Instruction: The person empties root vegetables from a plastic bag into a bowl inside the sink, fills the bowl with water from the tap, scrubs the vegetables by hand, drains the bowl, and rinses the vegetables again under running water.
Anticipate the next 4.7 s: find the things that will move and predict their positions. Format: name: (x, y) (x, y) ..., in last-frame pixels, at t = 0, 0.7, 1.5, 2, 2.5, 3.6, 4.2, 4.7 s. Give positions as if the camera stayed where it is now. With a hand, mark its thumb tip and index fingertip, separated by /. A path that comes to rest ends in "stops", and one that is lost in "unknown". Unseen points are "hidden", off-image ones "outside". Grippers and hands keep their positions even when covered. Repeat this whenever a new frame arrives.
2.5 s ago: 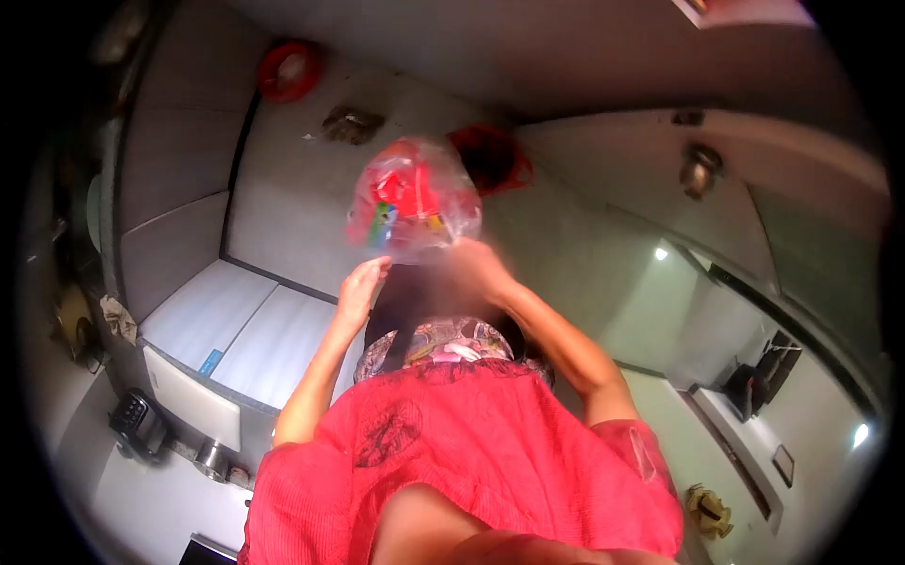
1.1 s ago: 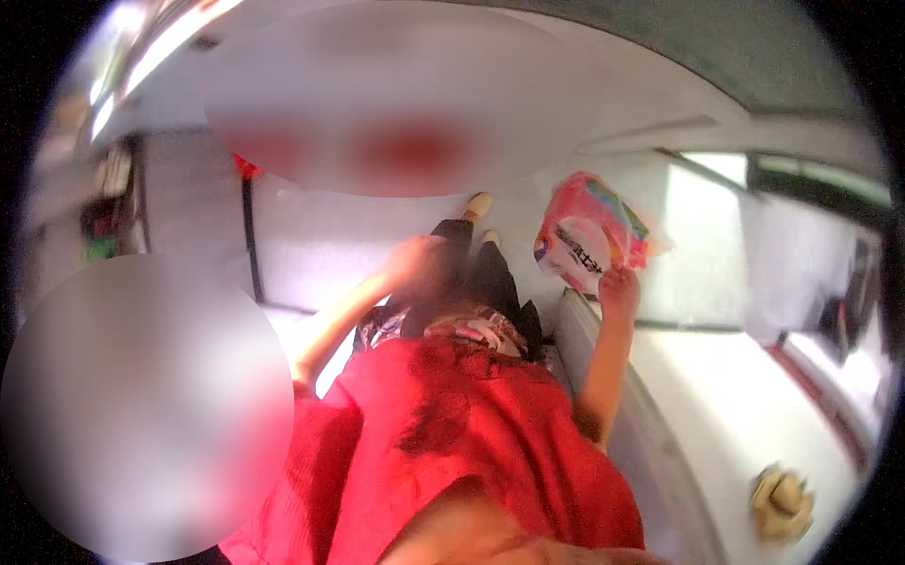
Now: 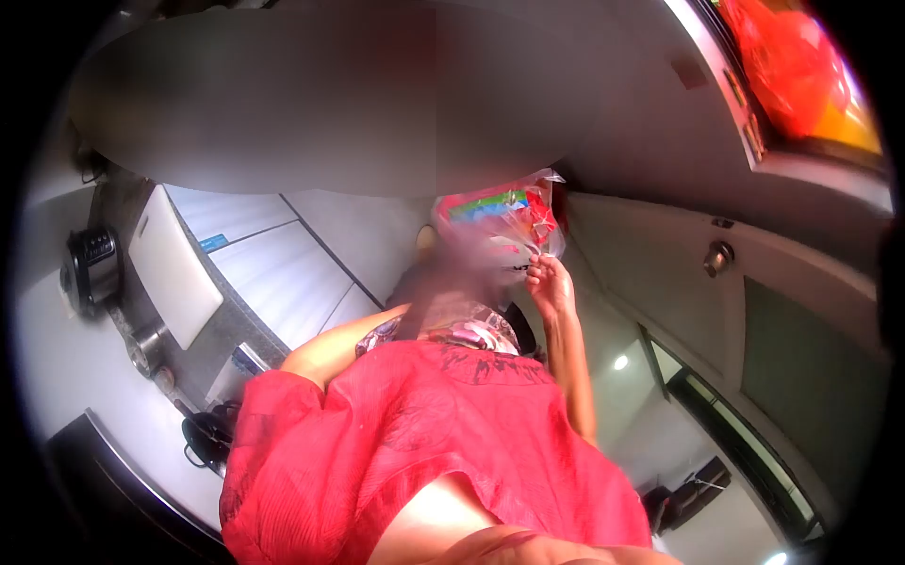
red and multicolored printed plastic bag: (498, 226) (453, 123) (464, 137) (448, 95) (446, 91) hidden hidden hidden
clear plastic bag: (444, 114) (444, 114) (444, 114) (398, 116) (316, 84) (189, 22) (174, 31) (180, 38)
bunch of brown root vegetables: (444, 114) (444, 114) (444, 114) (397, 113) (328, 81) (208, 15) (159, 43) (166, 44)
left hand: (424, 314)/(430, 309) (406, 236)/(409, 238) (430, 127)/(422, 114) (391, 127)/(388, 130) (298, 84)/(297, 95) (142, 13)/(146, 18) (158, 23)/(156, 15) (156, 25)/(155, 26)
right hand: (544, 258)/(544, 257) (495, 184)/(495, 185) (484, 162)/(482, 160) (498, 110)/(495, 107) (470, 118)/(480, 111) outside outside/(162, 4) outside/(186, 3)

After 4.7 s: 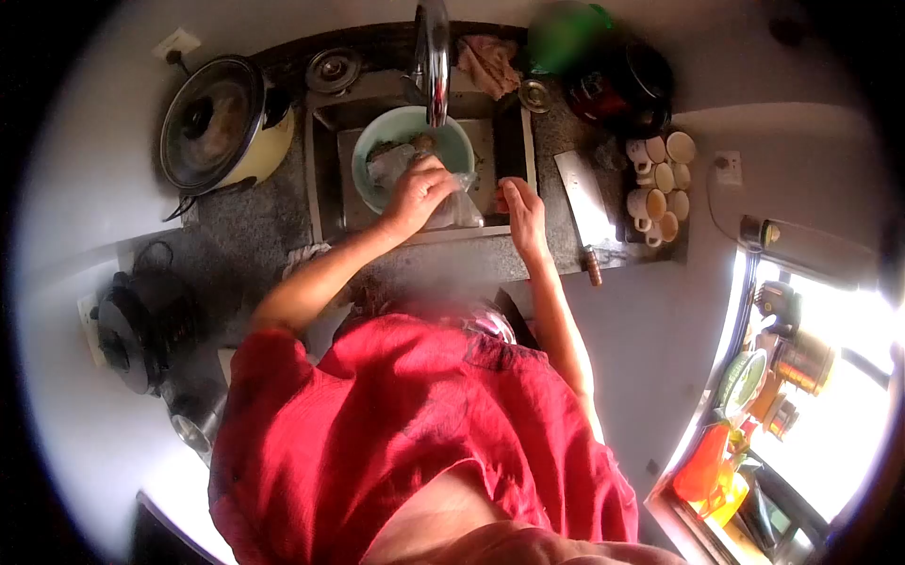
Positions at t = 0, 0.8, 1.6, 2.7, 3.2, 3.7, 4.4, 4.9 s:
clear plastic bag: (431, 181) (411, 172) (434, 160) (540, 258) (521, 270) (525, 255) (515, 248) (516, 248)
bunch of brown root vegetables: (404, 155) (406, 155) (391, 184) (424, 174) (424, 174) (426, 168) (430, 158) (434, 155)
left hand: (453, 187)/(452, 187) (420, 162)/(420, 166) (378, 116)/(396, 118) (409, 135)/(421, 108) (421, 205)/(419, 186) (431, 179)/(435, 179) (428, 159)/(439, 157) (424, 166)/(432, 161)
right hand: (510, 182)/(499, 190) (458, 176)/(460, 187) (519, 169)/(515, 183) (577, 308)/(579, 312) (580, 320)/(581, 311) (568, 253)/(606, 250) (543, 227)/(563, 206) (546, 225)/(563, 205)

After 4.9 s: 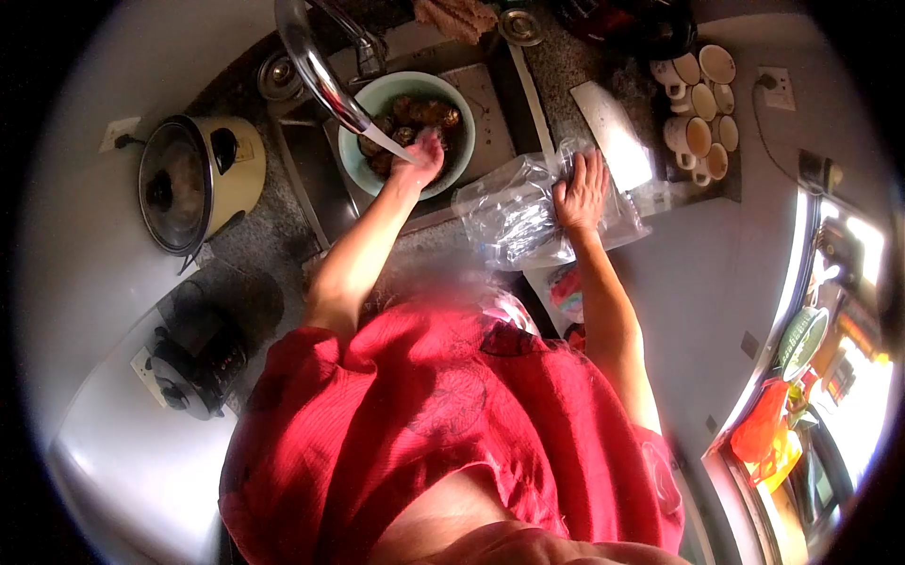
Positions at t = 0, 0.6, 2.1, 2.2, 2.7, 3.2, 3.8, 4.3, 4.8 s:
left hand: (417, 137)/(424, 129) (428, 150)/(431, 149) (427, 176)/(423, 148) (429, 176)/(422, 146) (438, 169)/(419, 139) (414, 148)/(411, 126) (430, 172)/(420, 141) (411, 163)/(398, 139) (396, 159)/(391, 153)

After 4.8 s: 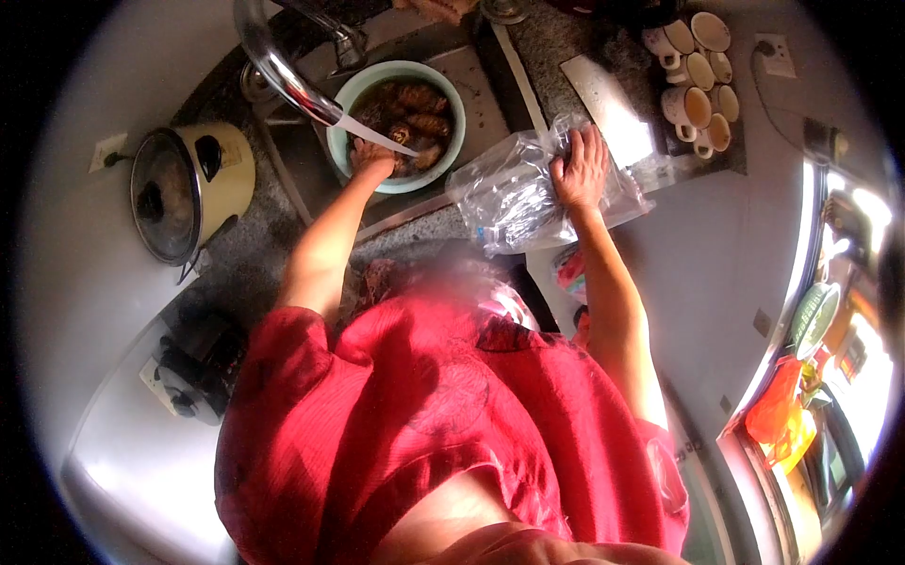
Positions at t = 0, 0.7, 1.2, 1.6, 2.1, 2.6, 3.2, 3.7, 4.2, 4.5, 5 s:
left hand: (387, 149)/(382, 143) (374, 152)/(367, 140) (378, 113)/(374, 116) (362, 117)/(357, 121) (342, 109)/(347, 115) (364, 149)/(354, 135) (380, 130)/(376, 119) (367, 133)/(357, 143) (359, 152)/(351, 163) (333, 129)/(335, 145) (376, 164)/(385, 145)

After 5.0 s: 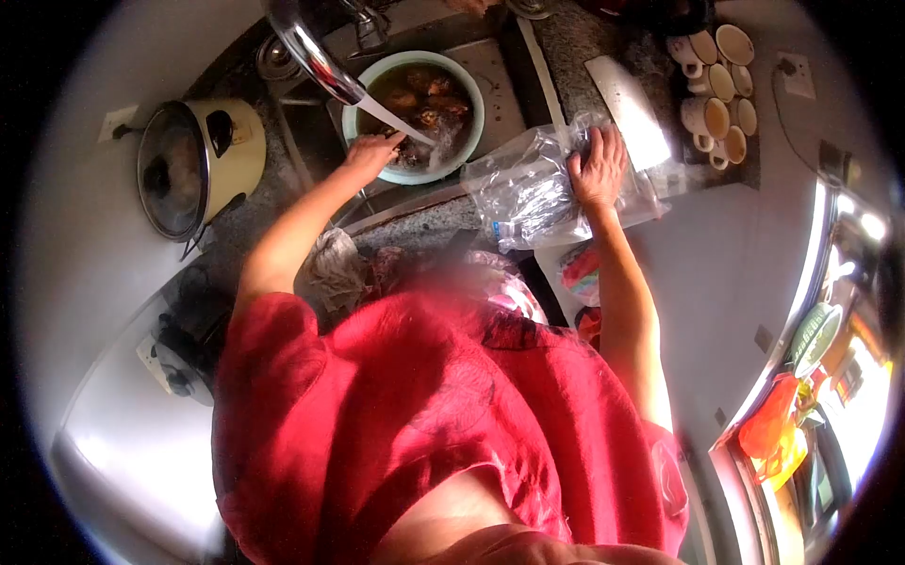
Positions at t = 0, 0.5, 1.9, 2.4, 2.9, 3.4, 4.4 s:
clear plastic bag: (549, 185) (549, 185) (560, 217) (556, 312) (525, 328) (513, 341) (507, 350)
chrome faucet handle: (371, 35) (371, 35) (363, 36) (322, 41) hidden hidden hidden
left hand: (391, 150)/(401, 132) (407, 130)/(403, 128) (359, 51)/(356, 63) (341, 62)/(342, 66) (456, 109)/(455, 106) (635, 266)/(625, 256) (597, 286)/(599, 285)
right hand: (579, 153)/(596, 128) (580, 154)/(597, 129) (604, 214)/(607, 206) (568, 355)/(565, 354) (534, 373)/(534, 370) (508, 382)/(506, 379) (517, 369)/(518, 361)

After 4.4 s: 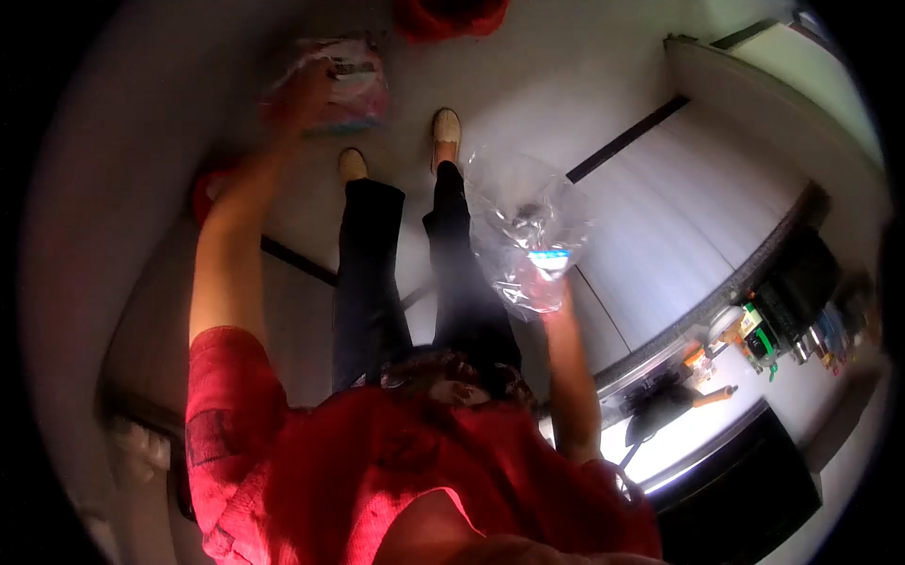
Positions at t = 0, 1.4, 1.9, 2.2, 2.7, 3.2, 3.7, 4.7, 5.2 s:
red and multicolored printed plastic bag: (332, 85) (322, 140) stops
clear plastic bag: (526, 233) (447, 287) (300, 460) (268, 516) outside outside hidden hidden hidden
left hand: (328, 83)/(328, 76) (587, 477)/(567, 399) outside/(226, 542) (224, 526)/(180, 523) outside outside (258, 495)/(230, 489) (306, 460)/(287, 453) (319, 455)/(301, 445)
right hand: (545, 267)/(534, 249) (580, 311)/(580, 282) (523, 397)/(470, 391) (435, 549)/(421, 521) outside/(258, 545) unknown

